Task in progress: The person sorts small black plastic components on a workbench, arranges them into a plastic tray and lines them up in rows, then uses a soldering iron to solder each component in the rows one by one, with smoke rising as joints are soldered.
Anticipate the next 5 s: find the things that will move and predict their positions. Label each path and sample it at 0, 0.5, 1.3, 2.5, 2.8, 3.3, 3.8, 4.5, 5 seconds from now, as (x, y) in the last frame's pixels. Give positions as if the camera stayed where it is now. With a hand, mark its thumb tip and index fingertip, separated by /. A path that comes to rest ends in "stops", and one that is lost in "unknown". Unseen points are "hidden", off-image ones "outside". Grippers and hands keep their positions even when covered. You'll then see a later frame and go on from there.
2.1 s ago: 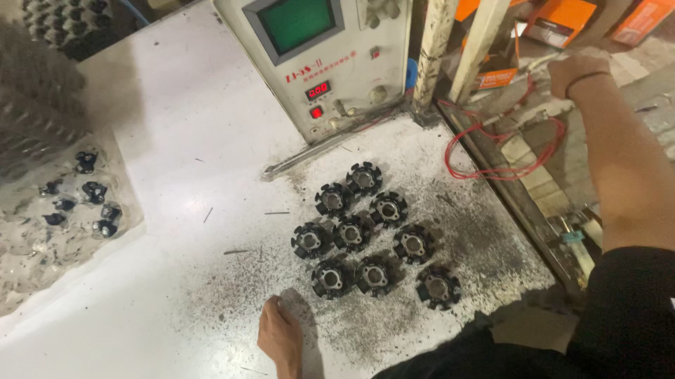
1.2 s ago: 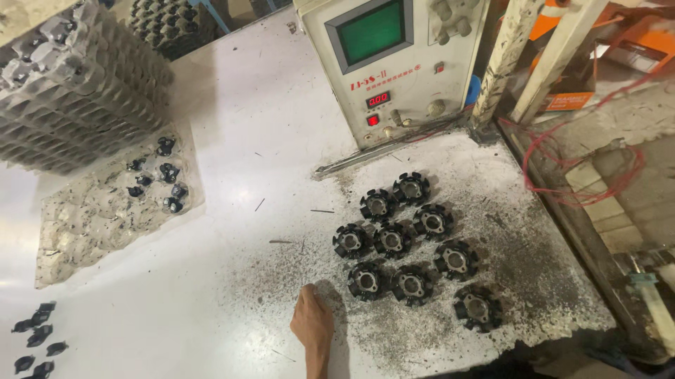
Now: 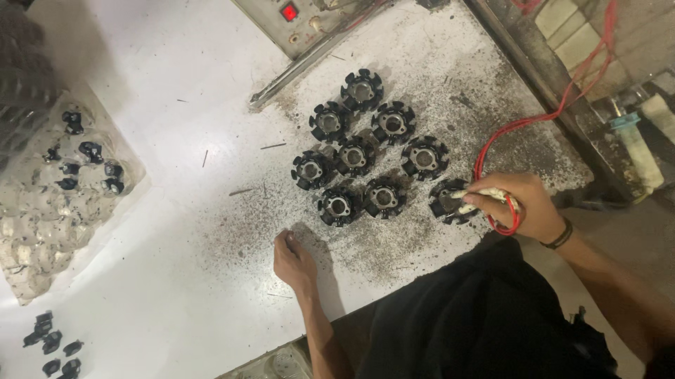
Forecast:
white test probes with red leads: (487, 200) (487, 189) (457, 150) (388, 68) (371, 95) (363, 115) (382, 142) (416, 181) (383, 188)
left hand: (289, 236)/(288, 232) (293, 234)/(292, 230) (294, 234)/(295, 229) (297, 231)/(297, 227) (297, 231)/(297, 226) (299, 231)/(298, 226) (298, 231)/(298, 227) (299, 229)/(301, 227) (290, 235)/(292, 232)
right hand: (469, 202)/(467, 193) (468, 197)/(464, 185) (446, 154)/(447, 146) (373, 77)/(375, 67) (361, 104)/(362, 93) (352, 126)/(356, 118) (371, 154)/(373, 142) (407, 191)/(406, 180) (370, 199)/(370, 188)

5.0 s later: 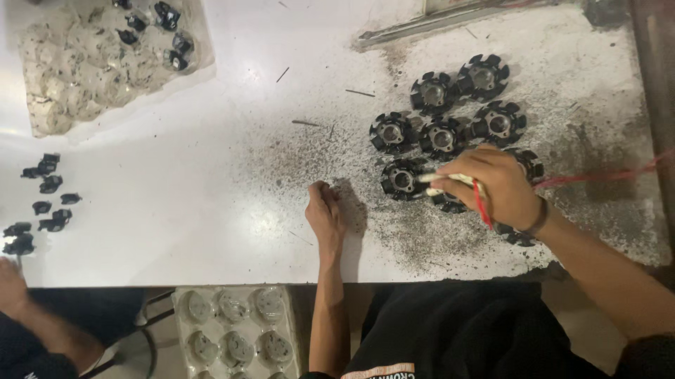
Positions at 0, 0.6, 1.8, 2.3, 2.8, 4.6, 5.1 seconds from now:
white test probes with red leads: (451, 182) (420, 126) hidden hidden hidden hidden hidden
round black stator core: (391, 133) (391, 133) (391, 133) (391, 133) (392, 126) (406, 170) (407, 168)
long thin wire: hidden hidden hidden (327, 243) (304, 226) (295, 229) (295, 229)
left hand: (325, 187)/(328, 185) (325, 188)/(326, 185) (339, 196)/(342, 184) (311, 266)/(313, 263) (308, 248)/(313, 242) outside unknown
right hand: (434, 187)/(436, 177) (406, 132)/(411, 125) outside (375, 186)/(368, 190) (383, 154)/(374, 116) (401, 194)/(388, 150) (403, 192)/(390, 149)

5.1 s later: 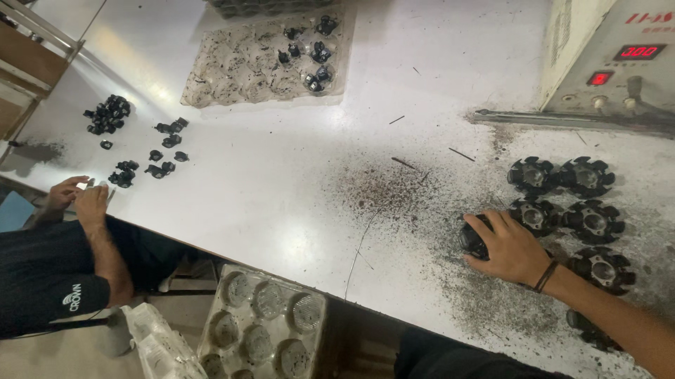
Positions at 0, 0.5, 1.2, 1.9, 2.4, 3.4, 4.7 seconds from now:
round black stator core: (532, 176) (532, 176) (532, 176) (532, 176) (532, 176) (527, 175) (407, 187)
round black stator core: (480, 236) (481, 236) (480, 236) (484, 229) (445, 220) (476, 169) (476, 169)
clear plastic tray with round pockets: hidden hidden (340, 274) (357, 265) (356, 277) (379, 237) (379, 237)
right hand: (467, 258)/(466, 214) (471, 256)/(470, 214) (462, 259)/(462, 217) (462, 252)/(469, 207) (435, 248)/(430, 204) (503, 182)/(510, 154) (413, 210)/(406, 185)

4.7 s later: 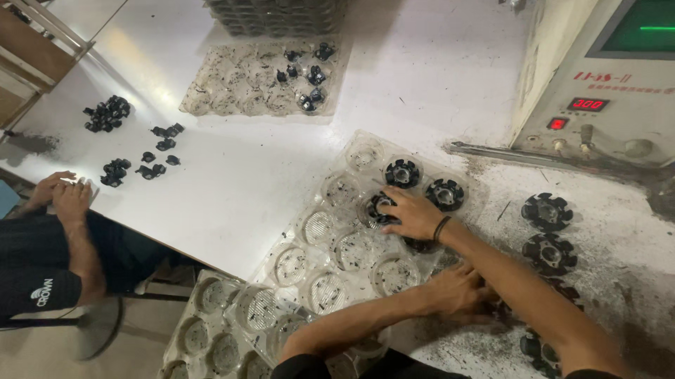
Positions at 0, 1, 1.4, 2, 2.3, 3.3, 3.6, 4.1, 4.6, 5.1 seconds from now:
round black stator core: (547, 212) (547, 245) (579, 248) (579, 263) (572, 272) (407, 278) (401, 259) (418, 146) (468, 40) (468, 40)
round black stator core: (383, 207) (378, 210) (378, 210) (378, 210) (378, 210) (378, 210) (372, 197) (393, 105) (443, 9) (443, 9)
round black stator core: (550, 254) (550, 254) (550, 254) (550, 254) (550, 254) (550, 254) (353, 237) (379, 138) (431, 35) (431, 35)
round black stator core: (445, 194) (445, 194) (445, 194) (445, 194) (445, 194) (445, 194) (431, 172) (445, 80) outside outside
round black stator core: (420, 241) (420, 241) (420, 241) (420, 241) (420, 241) (420, 241) (415, 211) (433, 112) (480, 12) (480, 12)
round black stator core: (560, 295) (560, 295) (553, 300) (527, 307) (340, 179) (350, 188) (337, 181) (359, 99) (411, 6) (411, 6)
round black stator core: (402, 174) (402, 174) (402, 174) (402, 174) (402, 174) (402, 174) (389, 160) (407, 75) outside outside
round black stator core: (483, 295) (366, 156) (366, 156) (366, 156) (366, 156) (366, 156) (352, 147) (372, 71) outside outside
round black stator core: (545, 352) (545, 352) (545, 352) (545, 352) (545, 352) (545, 352) (315, 219) (345, 127) (398, 30) (398, 30)
clear plastic tray with round pockets: (353, 256) (353, 256) (353, 256) (353, 256) (353, 256) (353, 256) (350, 246) (380, 143) (428, 45) (432, 39)
left hand: (488, 322)/(496, 285) (470, 249)/(475, 233) (535, 325)/(542, 305) (512, 338)/(517, 304) (366, 190)/(348, 178) (235, 303)/(210, 311) (295, 334)/(290, 313) (334, 202)/(328, 187) (406, 136)/(375, 121) (449, 139)/(446, 106)
right hand: (390, 230)/(386, 207) (517, 261)/(537, 228) (548, 259)/(574, 225) (549, 275)/(577, 239) (541, 284)/(564, 246) (461, 240)/(478, 216) (444, 211)/(461, 180) (449, 184)/(451, 168) (439, 195)/(445, 180) (434, 198)/(441, 184)

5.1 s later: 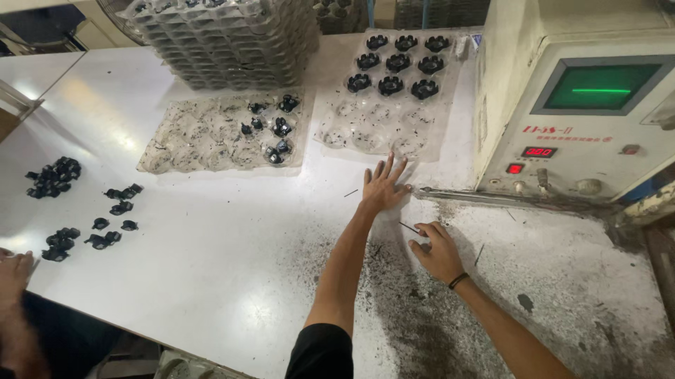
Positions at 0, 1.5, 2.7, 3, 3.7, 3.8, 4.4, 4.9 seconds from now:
clear plastic tray with round pockets: (389, 93) (338, 157) stops
bunch of small black plastic components: (114, 216) (114, 216) (114, 216) (114, 216) (114, 216) (230, 245) (272, 242) (281, 242)
short thin dark stick: (410, 228) (432, 206) (429, 209) (430, 208) (435, 209) (435, 209) (437, 221) (439, 229)
left hand: (417, 182)/(410, 150) (223, 279)/(188, 279) (229, 285)/(190, 281) (219, 279)/(171, 283) (204, 272)/(156, 285) (203, 270)/(160, 276) (220, 229)/(198, 223) (287, 199)/(275, 178)
right hand: (410, 241)/(414, 226) (431, 235)/(434, 227) (423, 237)/(426, 228) (425, 237)/(428, 227) (426, 239)/(429, 227) (425, 239)/(428, 228) (423, 246)/(426, 233) (422, 249)/(426, 237)

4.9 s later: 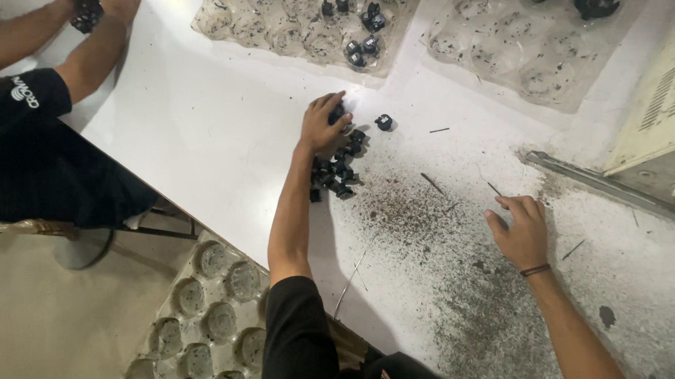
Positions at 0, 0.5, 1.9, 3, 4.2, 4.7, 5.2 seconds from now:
bunch of small black plastic components: (337, 160) (443, 204) (655, 302) stops
short thin dark stick: (495, 189) (557, 242) stops
small black plastic component: hidden hidden (528, 268) (506, 267) (514, 259) (516, 258) (509, 246)
small black plastic component: hidden hidden (567, 280) (508, 283) (505, 287) (506, 283) (500, 267)
small black plastic component: hidden hidden hidden hidden hidden (530, 302) (497, 309)
left hand: (359, 115)/(349, 84) (461, 190)/(464, 148) (517, 270)/(543, 260) (508, 272)/(523, 267) (506, 278)/(530, 269) (500, 298)/(531, 269) (495, 278)/(530, 256)
right hand: (488, 214)/(498, 202) (477, 206)/(507, 176) (551, 294)/(563, 278) (510, 294)/(515, 300) (500, 298)/(505, 305) (525, 309)/(546, 298) (504, 318)/(503, 312)

